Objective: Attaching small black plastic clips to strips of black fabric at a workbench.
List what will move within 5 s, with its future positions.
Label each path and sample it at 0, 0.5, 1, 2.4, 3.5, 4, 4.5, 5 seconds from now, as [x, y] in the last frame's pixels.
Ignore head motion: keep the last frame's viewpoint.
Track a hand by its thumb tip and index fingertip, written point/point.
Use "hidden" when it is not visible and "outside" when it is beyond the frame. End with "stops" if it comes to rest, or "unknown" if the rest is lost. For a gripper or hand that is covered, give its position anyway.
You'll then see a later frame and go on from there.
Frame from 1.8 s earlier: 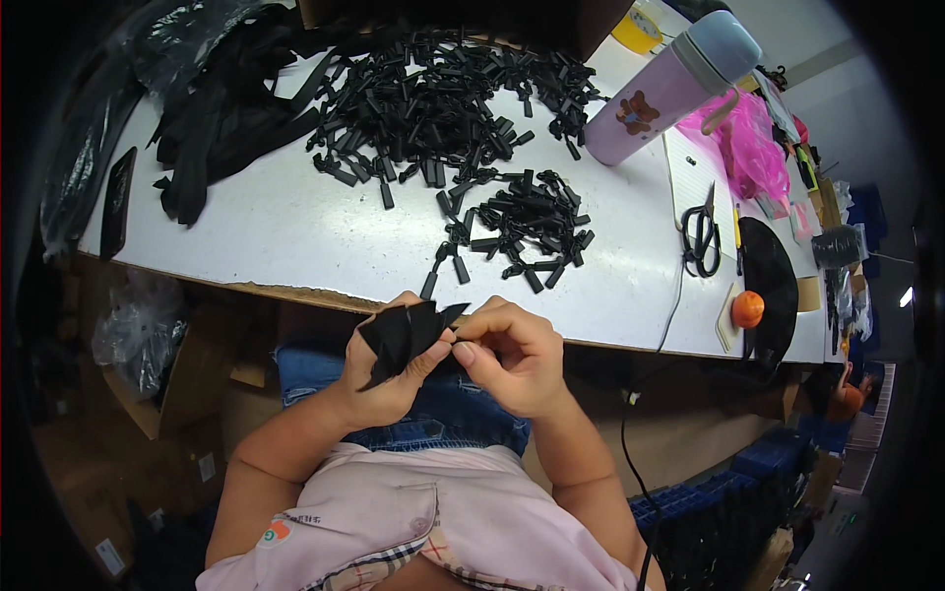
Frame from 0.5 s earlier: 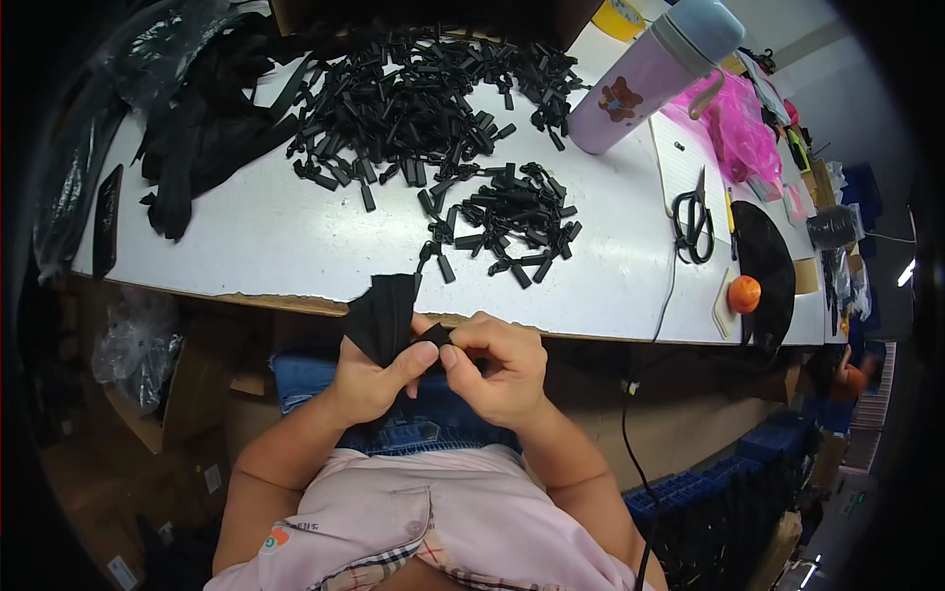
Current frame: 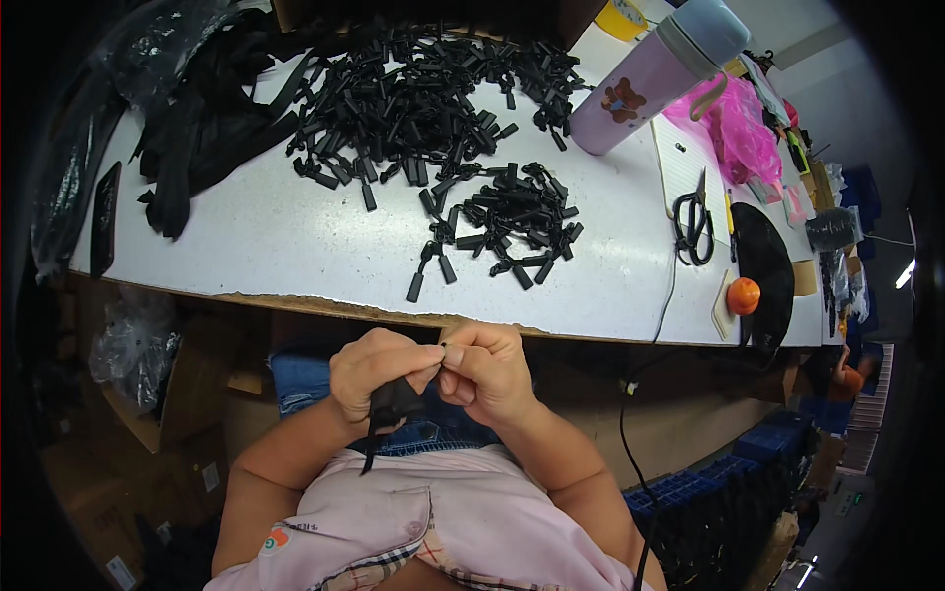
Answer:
bunch of black fabric zipper strips: [393, 399] [385, 306] [386, 300] [376, 300] [373, 311] [379, 308] [401, 304] [415, 308]
black plastic zipper pull: [521, 276] hidden hidden hidden [447, 305] [454, 318] hidden hidden
left hand: [433, 361]/[438, 350] [421, 325]/[432, 322] [439, 330]/[438, 314] [434, 340]/[440, 322] [431, 335]/[437, 312] [430, 340]/[435, 333] [424, 322]/[432, 335] [436, 336]/[445, 353]
right hand: [448, 348]/[445, 361] [485, 293]/[497, 266] [552, 247]/[555, 240] [452, 343]/[457, 341] [448, 339]/[446, 336] [450, 348]/[460, 336] [446, 337]/[463, 278] [460, 318]/[464, 295]

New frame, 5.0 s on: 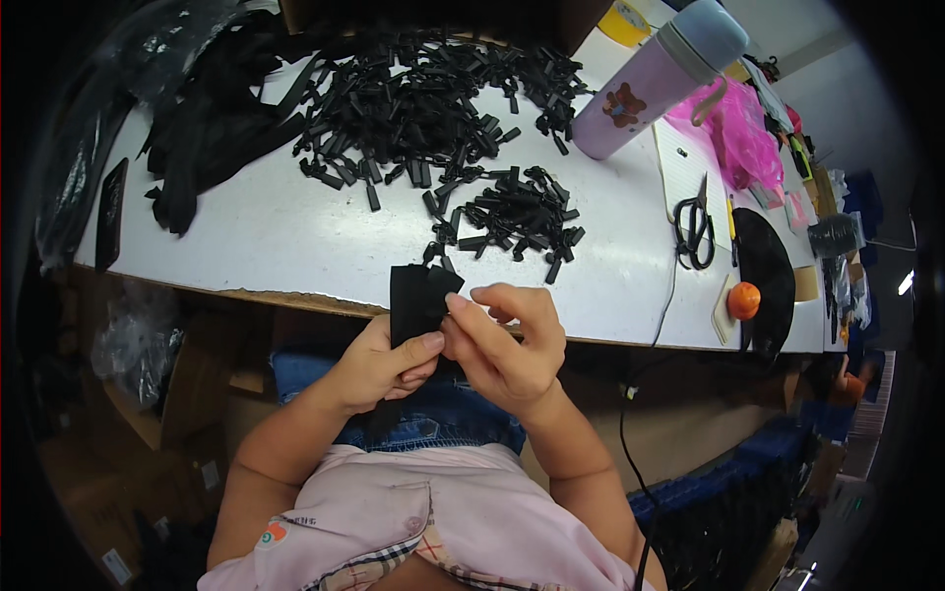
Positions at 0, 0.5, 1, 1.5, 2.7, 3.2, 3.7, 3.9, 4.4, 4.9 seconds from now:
bunch of black fabric zipper strips: [418, 307] [390, 307] [384, 291] [406, 310] [383, 310] [376, 291] [387, 296] [384, 303] [396, 312] [397, 304]
left hand: [438, 335]/[447, 352] [437, 335]/[441, 332] [426, 311]/[436, 308] [446, 323]/[446, 312] [438, 317]/[443, 300] [438, 323]/[444, 296] [441, 330]/[451, 311] [438, 329]/[448, 310] [437, 329]/[445, 308] [436, 327]/[442, 322]
right hand: [462, 318]/[467, 294] [452, 342]/[449, 331] [512, 276]/[513, 254] [469, 320]/[474, 305] [447, 324]/[449, 310] [458, 323]/[460, 317] [459, 334]/[464, 332] [453, 328]/[461, 324] [453, 334]/[454, 332] [455, 328]/[461, 322]

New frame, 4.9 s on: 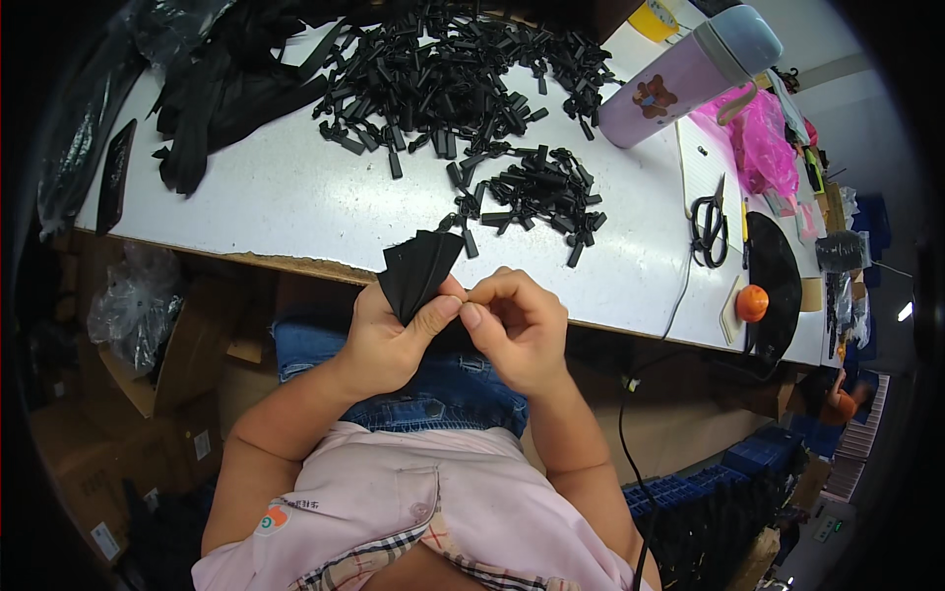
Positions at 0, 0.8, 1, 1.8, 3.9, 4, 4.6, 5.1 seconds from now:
bunch of black fabric zipper strips: [415, 276] [403, 298] [412, 338] [392, 273] [393, 286] [393, 286] [397, 293] [382, 266]
left hand: [455, 302]/[460, 298] [452, 317]/[451, 292] [447, 322]/[443, 300] [419, 275]/[435, 273] [449, 300]/[457, 280] [450, 302]/[458, 281] [456, 304]/[463, 284] [429, 273]/[428, 267]
right hand: [473, 305]/[480, 299] [464, 316]/[464, 305] [459, 313]/[452, 314] [464, 231]/[460, 206] [475, 299]/[478, 295] [474, 301]/[477, 297] [471, 305]/[466, 304] [432, 338]/[444, 320]

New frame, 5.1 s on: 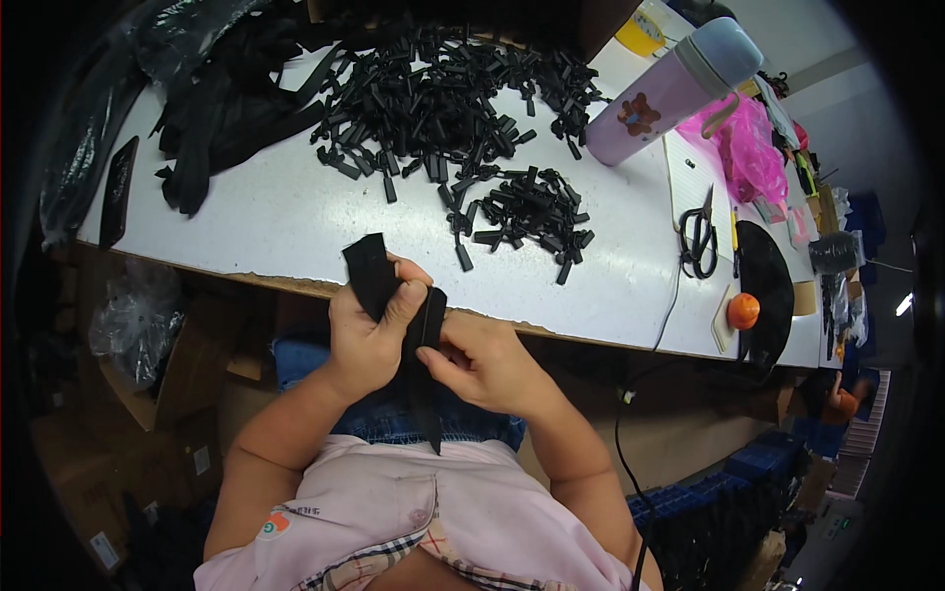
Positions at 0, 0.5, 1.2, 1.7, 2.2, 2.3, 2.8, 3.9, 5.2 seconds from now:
bunch of black fabric zipper strips: [378, 285] [442, 326] [434, 337] [375, 310] [404, 302] [391, 292] [381, 299] [385, 289] [423, 298]
black plastic zipper pull: hidden hidden hidden hidden hidden hidden hidden [488, 277] [459, 281]
left hand: [423, 292]/[422, 285] [443, 336]/[456, 286] [452, 358]/[461, 404] [398, 328]/[424, 356] [445, 329]/[442, 311] [434, 316]/[425, 297] [413, 306]/[413, 273] [432, 305]/[433, 290] [459, 318]/[459, 311]
right hand: [428, 353]/[439, 337] [462, 316]/[456, 313] [463, 366]/[452, 353] [585, 396]/[563, 395] [457, 308]/[453, 300] [454, 298]/[458, 275] [473, 310]/[487, 290] [536, 278]/[550, 256] [481, 313]/[487, 305]

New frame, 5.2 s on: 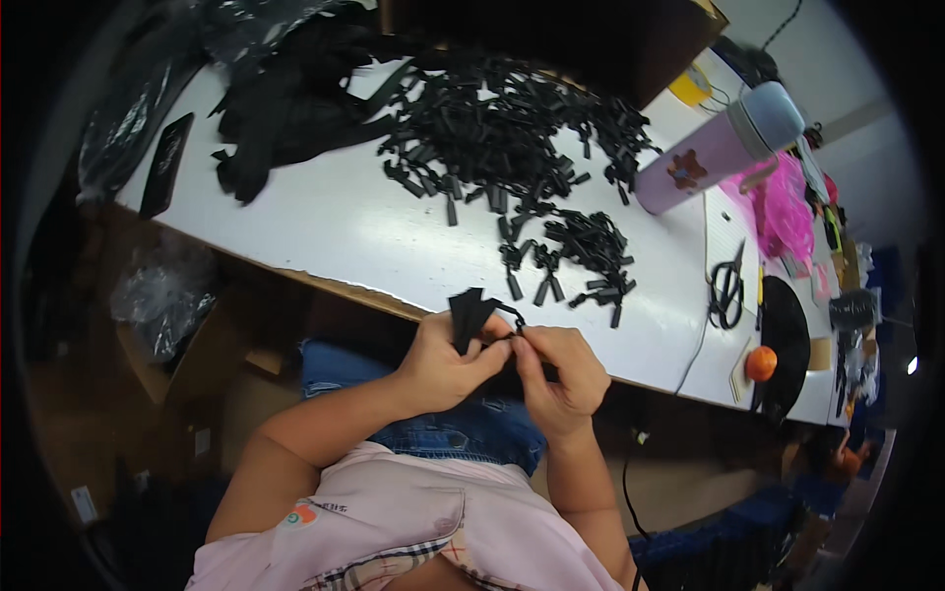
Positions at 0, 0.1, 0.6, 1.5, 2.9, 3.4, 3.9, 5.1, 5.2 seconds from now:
bunch of black fabric zipper strips: [468, 321] [468, 317] [451, 316] [448, 320] [470, 336] [448, 379] [465, 322] stops
black plastic zipper pull: hidden hidden hidden [579, 298] [579, 298] [579, 298] [529, 331] hidden hidden
left hand: [500, 343]/[500, 337] [505, 345]/[503, 335] [499, 339]/[501, 324] [501, 350]/[510, 332] [498, 364]/[498, 349] [505, 374]/[510, 361] [505, 344]/[501, 337] [505, 350]/[512, 335] [506, 352]/[513, 338]
right hand: [522, 341]/[529, 334] [521, 343]/[529, 335] [514, 339]/[522, 329] [515, 348]/[521, 346] [503, 350]/[510, 333] [514, 360]/[509, 358] [545, 340]/[546, 327] [521, 358]/[522, 358] [522, 355]/[523, 355]

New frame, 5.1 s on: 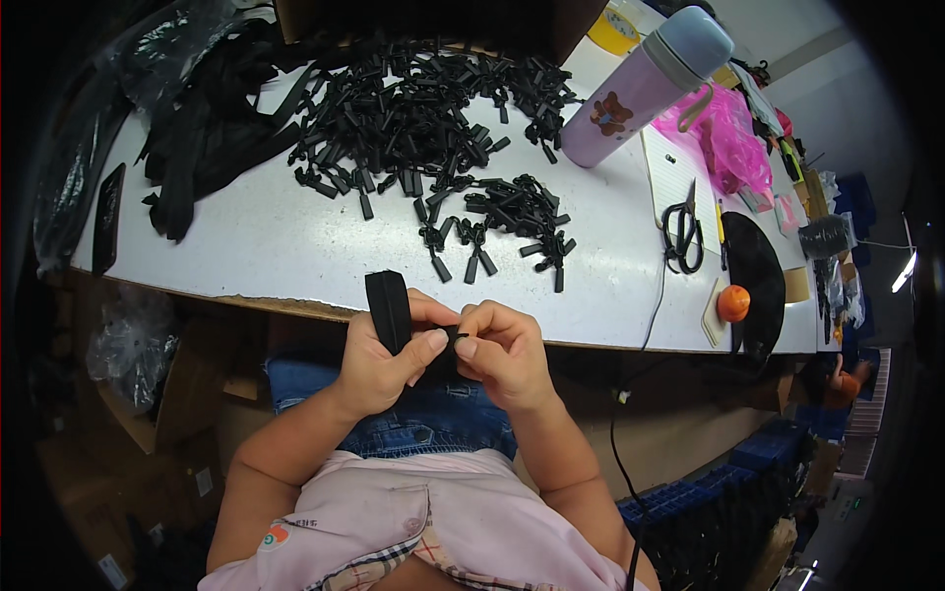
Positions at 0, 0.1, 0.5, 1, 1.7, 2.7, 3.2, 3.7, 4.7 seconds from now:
bunch of black fabric zipper strips: [391, 315] [392, 318] [388, 323] [382, 321] hidden [439, 352] [437, 354] [434, 345] [437, 326]
black plastic zipper pull: [530, 250] [530, 250] [530, 250] [530, 250] [530, 250] [453, 309] [446, 314] [443, 296] hidden
left hand: [440, 336]/[447, 320] [442, 339]/[448, 323] [439, 337]/[441, 317] [425, 326]/[426, 324] [448, 357]/[454, 350] [445, 328]/[447, 315] [435, 328]/[435, 301] [427, 324]/[428, 299] [425, 334]/[438, 309]
right hand: [460, 342]/[462, 341] [461, 338]/[463, 338] [453, 342]/[450, 339] [433, 373]/[433, 352] [461, 346]/[456, 338] [470, 329]/[466, 313] [453, 330]/[458, 317] [446, 329]/[450, 319] [447, 339]/[444, 336]

